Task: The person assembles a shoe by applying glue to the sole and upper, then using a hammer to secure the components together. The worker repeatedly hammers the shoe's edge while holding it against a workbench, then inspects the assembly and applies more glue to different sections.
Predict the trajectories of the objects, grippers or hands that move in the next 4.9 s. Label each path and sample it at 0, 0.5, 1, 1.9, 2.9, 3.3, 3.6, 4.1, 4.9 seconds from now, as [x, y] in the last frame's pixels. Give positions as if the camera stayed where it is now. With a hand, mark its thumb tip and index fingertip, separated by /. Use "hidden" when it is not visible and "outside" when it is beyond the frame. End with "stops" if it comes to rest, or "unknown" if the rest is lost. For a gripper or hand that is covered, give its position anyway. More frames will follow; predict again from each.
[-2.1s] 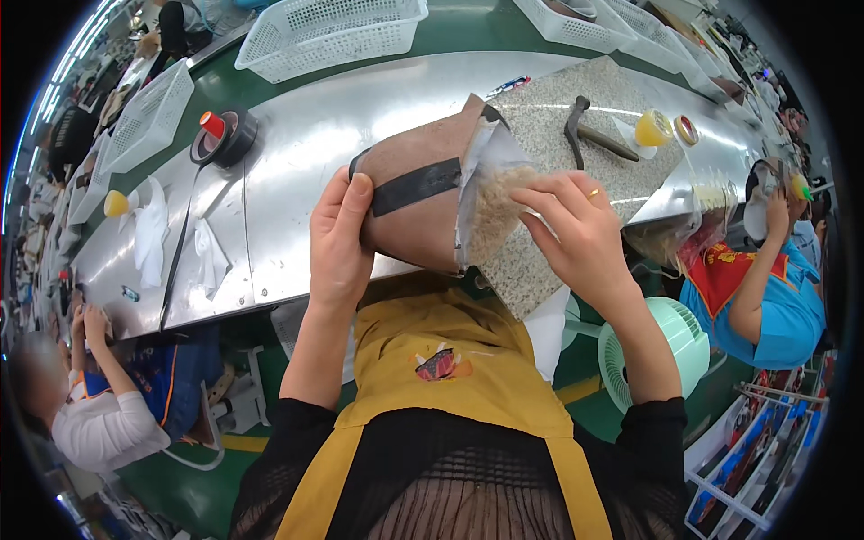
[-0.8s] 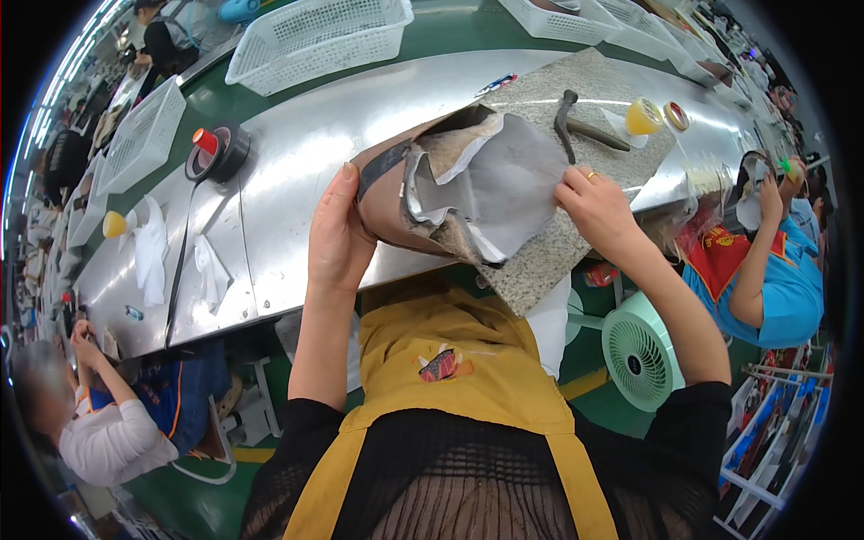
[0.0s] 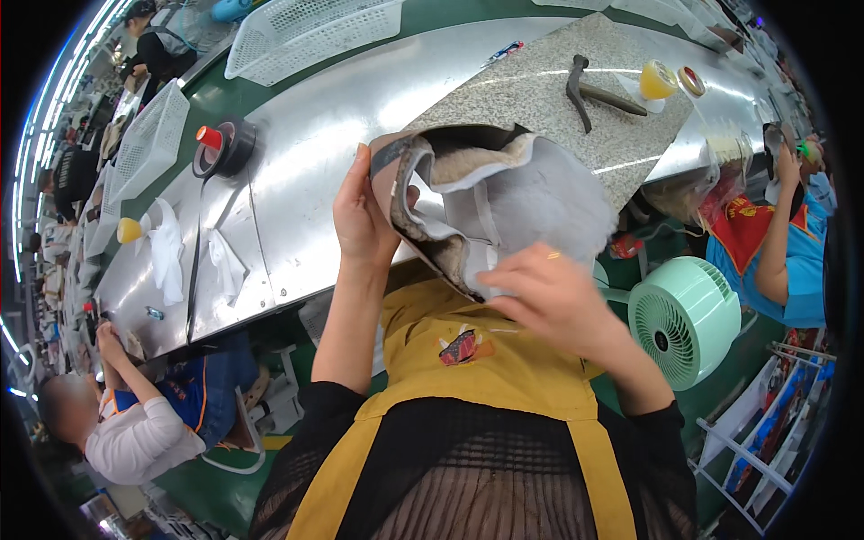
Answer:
brown leather shoe upper: [479, 209] [600, 348] [552, 337] [543, 317] [553, 296] [552, 302] [555, 298] stops
cobbler's hammer: [589, 93] [589, 93] [589, 93] [589, 93] [589, 93] [589, 93] [576, 94] [628, 258] [624, 284]
left hand: [359, 140]/[394, 142] [586, 316]/[581, 311] [534, 329]/[534, 316] [544, 289]/[542, 283] [543, 271]/[555, 264] [543, 277]/[559, 266] [537, 283]/[558, 269] [542, 279]/[559, 270] [542, 277]/[552, 271]
right hand: [505, 290]/[499, 268] [637, 314]/[633, 305] [578, 332]/[579, 307] [569, 293]/[570, 283] [575, 268]/[576, 264] [621, 116]/[614, 91] [587, 106]/[583, 87] [615, 268]/[609, 247] [603, 307]/[600, 264]

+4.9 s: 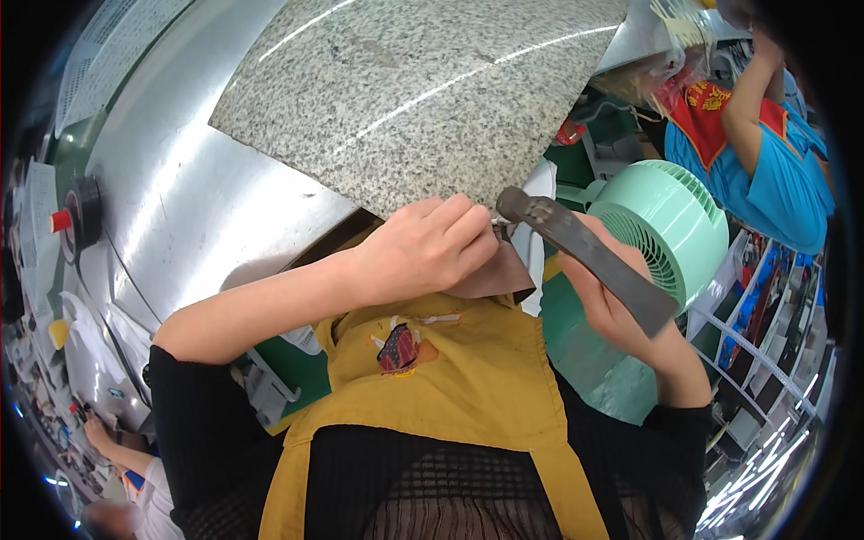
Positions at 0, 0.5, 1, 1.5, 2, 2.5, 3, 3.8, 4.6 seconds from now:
brown leather shoe upper: [494, 273] [488, 270] [480, 266] [481, 273] [480, 270] [480, 267] [457, 274] [452, 275] [486, 267]
cobbler's hammer: [587, 254] [576, 269] [565, 259] [546, 275] [557, 263] [565, 264] [523, 285] [511, 283] [591, 262]
left hand: [464, 239]/[476, 230] [450, 248]/[477, 228] [440, 244]/[466, 226] [443, 245]/[465, 228] [435, 247]/[459, 231] [423, 249]/[449, 232] [423, 250]/[438, 236] [425, 248]/[433, 235] [437, 247]/[447, 239]
right hand: [557, 280]/[546, 222] [555, 282]/[537, 233] [544, 282]/[529, 228] [539, 285]/[525, 230] [542, 277]/[524, 236] [539, 285]/[521, 231] [510, 293]/[501, 243] [504, 293]/[488, 241] [545, 281]/[537, 233]

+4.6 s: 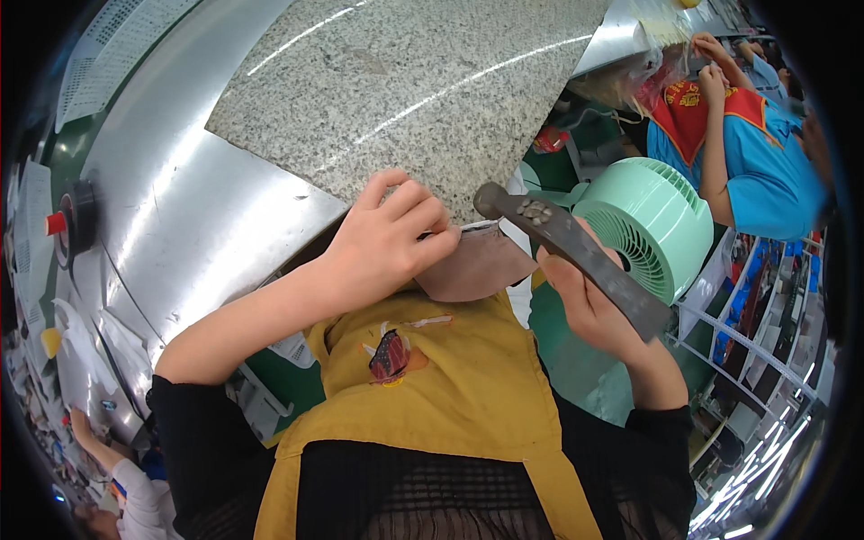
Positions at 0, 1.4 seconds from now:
brown leather shoe upper: [475, 265] [451, 276]
cobbler's hammer: [576, 251] [518, 281]
right hand: [533, 274]/[523, 227] [503, 291]/[489, 243]

